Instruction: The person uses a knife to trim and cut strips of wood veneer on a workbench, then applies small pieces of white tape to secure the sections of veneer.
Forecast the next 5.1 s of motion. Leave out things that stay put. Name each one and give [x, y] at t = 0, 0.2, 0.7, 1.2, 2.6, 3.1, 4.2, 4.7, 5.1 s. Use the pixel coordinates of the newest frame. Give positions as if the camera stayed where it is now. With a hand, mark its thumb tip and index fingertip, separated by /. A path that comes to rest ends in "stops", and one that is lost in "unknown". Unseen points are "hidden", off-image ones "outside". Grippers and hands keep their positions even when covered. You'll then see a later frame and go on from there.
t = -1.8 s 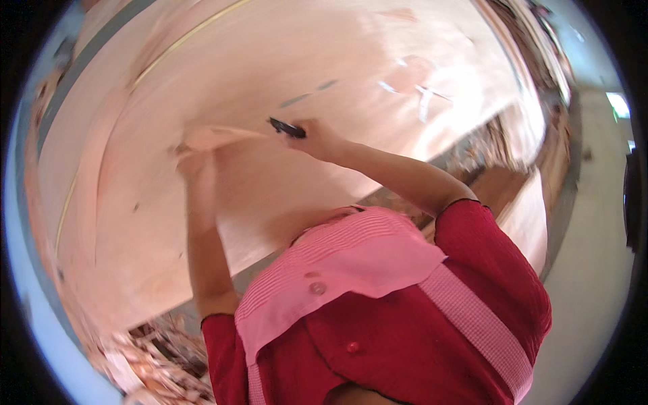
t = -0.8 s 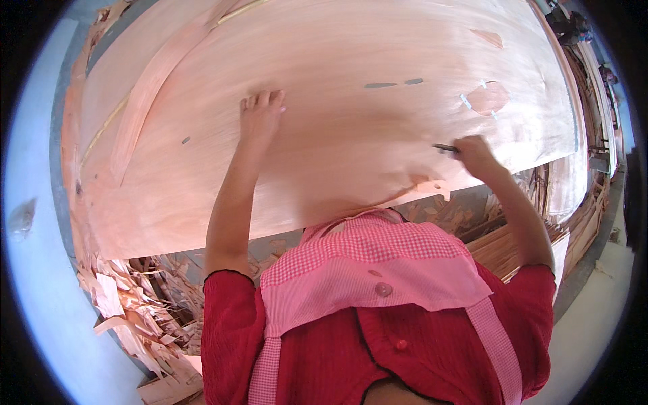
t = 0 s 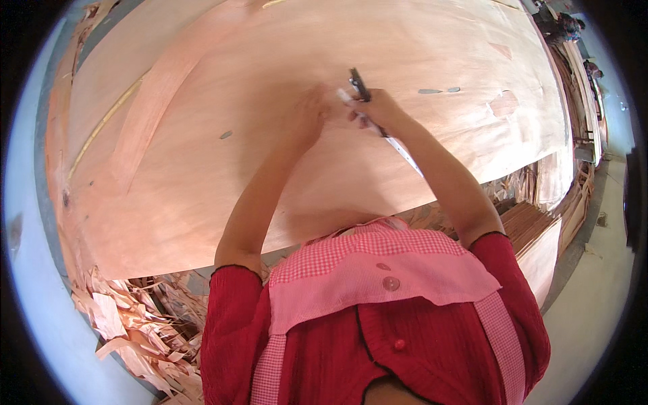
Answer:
black utility knife: [362, 91] [329, 102] [409, 93] [559, 143] [517, 87] [479, 106] [416, 106] [485, 83] [401, 101]
long wide veneer strip: [167, 73] [167, 73] [167, 73] [250, 8] [320, 21] [344, 114] [355, 113] [371, 112] [359, 110]
white tape strip: [393, 144] [317, 115] [404, 121] hidden hidden [540, 115] stops
left hand: [331, 105]/[332, 83] [309, 117]/[309, 97] [287, 60]/[281, 41] [268, 17]/[274, 4] [344, 46]/[358, 30] [346, 139]/[358, 127] [399, 100]/[371, 91] [416, 101]/[377, 91] [416, 101]/[378, 92]
right hand: [348, 102]/[349, 105] [312, 100]/[312, 107] [393, 91]/[386, 91] [549, 139]/[548, 137] [512, 85]/[509, 87] [479, 114]/[469, 106] [430, 114]/[420, 106] [490, 81]/[477, 74] [415, 93]/[401, 96]

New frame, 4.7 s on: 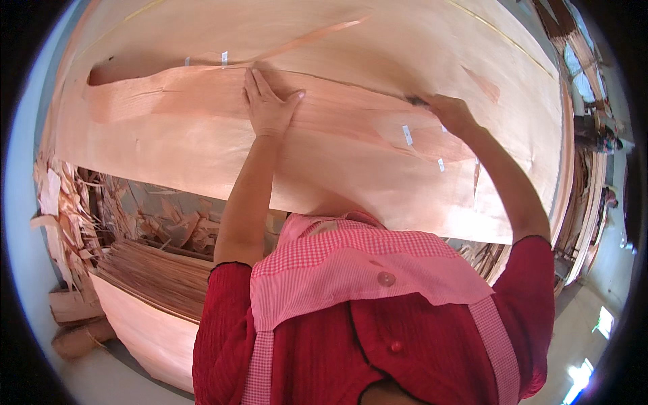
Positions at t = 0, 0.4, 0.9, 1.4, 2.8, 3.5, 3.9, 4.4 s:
black utility knife: [418, 101] [281, 87] [324, 82] [405, 103] [510, 97] [262, 86] [344, 114] [305, 80]
long wide veneer strip: [278, 98] [259, 92] [272, 96] [302, 100] [290, 84] [255, 85] [287, 89] [256, 82]
left hand: [302, 92]/[253, 70] [303, 92]/[249, 70] [307, 97]/[308, 90] [301, 99]/[305, 89] [323, 121]/[329, 94] [262, 80]/[259, 66] [289, 91]/[272, 67] [290, 90]/[245, 61]
right hand: [428, 102]/[409, 86] [299, 83]/[286, 83] [346, 90]/[336, 81] [408, 110]/[413, 105] [508, 105]/[516, 99] [272, 99]/[275, 89] [367, 119]/[349, 109] [323, 78]/[305, 65]

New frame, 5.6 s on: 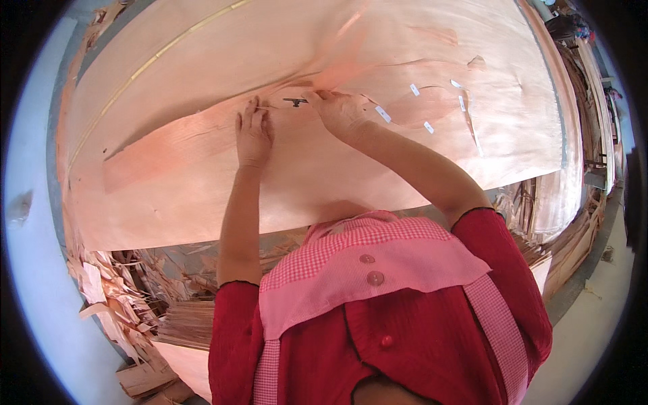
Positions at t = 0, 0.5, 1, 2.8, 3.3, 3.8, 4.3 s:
black utility knife: [299, 101] [333, 82] [315, 110] [319, 112] [319, 112] [319, 112] [338, 155]
long wide veneer strip: [243, 119] [232, 122] [195, 130] [184, 82] stops
white tape strip: [469, 119] [469, 119] [469, 119] [348, 152] [250, 142] [264, 144] [339, 177]
left hand: [266, 119]/[267, 109] [267, 121]/[266, 111] [202, 137]/[199, 114] [342, 152]/[342, 143] [242, 116]/[239, 111] [261, 131]/[260, 117] [331, 145]/[340, 135]
right hand: [336, 107]/[323, 88] [351, 88]/[340, 71] [316, 118]/[306, 99] [361, 160]/[356, 157] [262, 149]/[262, 157] [276, 144]/[283, 145] [362, 149]/[334, 159]

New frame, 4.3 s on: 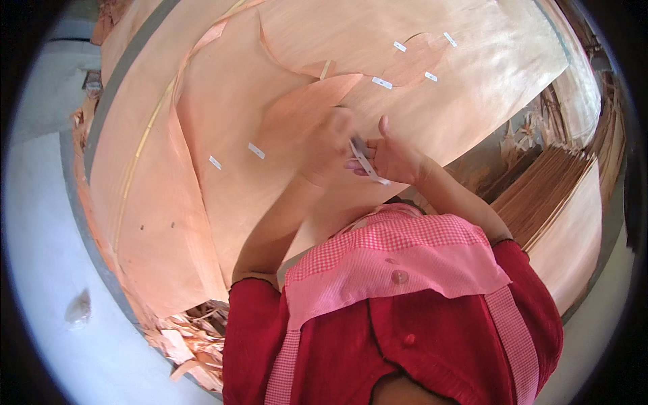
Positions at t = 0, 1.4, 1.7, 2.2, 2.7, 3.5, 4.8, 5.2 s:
black utility knife: [356, 142] [421, 147] [420, 148] [381, 78] [373, 77] [423, 125] [317, 94] [345, 122]
white tape strip: [364, 163] [398, 154] [400, 155] [378, 97] [391, 117] [414, 139] [301, 117] [325, 139]
left hand: [345, 135]/[350, 122] [245, 64]/[231, 52] [342, 122]/[332, 95] [350, 112]/[344, 90] [360, 101]/[360, 80] [355, 76]/[356, 67] [290, 111]/[293, 96] [308, 121]/[302, 106]
right hand: [376, 126]/[354, 147] [401, 159]/[396, 160] [400, 154]/[394, 159] [364, 84]/[364, 88] [377, 94]/[383, 96] [403, 128]/[400, 132] [299, 100]/[302, 103] [327, 124]/[328, 128]

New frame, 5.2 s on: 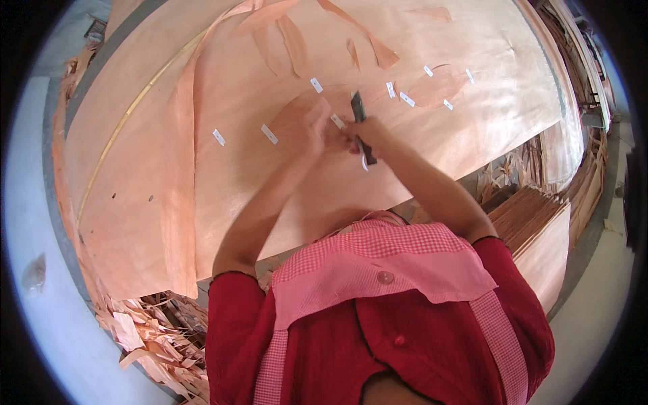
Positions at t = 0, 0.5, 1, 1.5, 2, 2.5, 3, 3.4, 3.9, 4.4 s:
black utility knife: [362, 127] [385, 134] [404, 164] [286, 203] [182, 186] [156, 197] [175, 163] [153, 191] [167, 173] [194, 191]
white tape strip: [352, 138] [373, 147] [376, 164] [260, 238] [223, 245] stops
leaf-shaped veneer piece: [265, 16] [265, 16] [261, 27] [175, 202] [169, 185] [165, 194] [164, 186] [160, 193] [162, 190] [172, 191]
left hand: [326, 118]/[324, 102] [313, 60]/[278, 43] [265, 29]/[268, 29] [162, 211]/[161, 204] [161, 190]/[158, 186] [156, 200]/[151, 192] [162, 190]/[146, 192] [161, 191]/[139, 196] [158, 191]/[141, 190] [166, 198]/[163, 193]
right hand: [344, 125]/[344, 129] [366, 135]/[373, 146] [386, 162]/[387, 164] [281, 218]/[289, 214] [186, 197]/[192, 189] [160, 195]/[157, 186] [178, 158]/[172, 162] [158, 186]/[157, 184] [171, 178]/[173, 169] [193, 192]/[188, 179]

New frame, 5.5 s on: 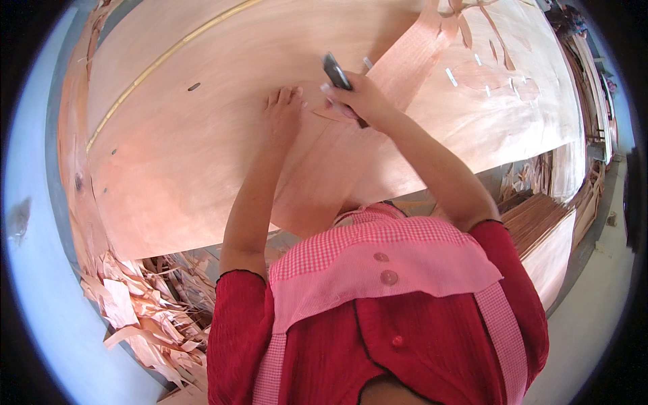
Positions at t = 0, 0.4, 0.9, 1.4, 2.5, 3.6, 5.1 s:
black utility knife: [344, 89] [340, 89] [331, 84] [345, 92] [435, 102] [268, 85] [204, 97]
long wide veneer strip: [364, 122] [364, 122] [364, 122] [364, 122] [372, 105] [169, 119] [164, 97]
white tape strip: [328, 92] [319, 87] [305, 80] [321, 93] hidden hidden hidden
left hand: [304, 105]/[299, 89] [305, 101]/[305, 87] [305, 101]/[306, 87] [309, 106]/[317, 87] [316, 182]/[301, 154] [126, 141]/[121, 133] [191, 101]/[182, 90]
right hand: [335, 97]/[338, 99] [318, 86]/[322, 90] [315, 88]/[318, 80] [331, 96]/[335, 97] [421, 111]/[426, 103] [261, 98]/[268, 79] [210, 96]/[209, 90]

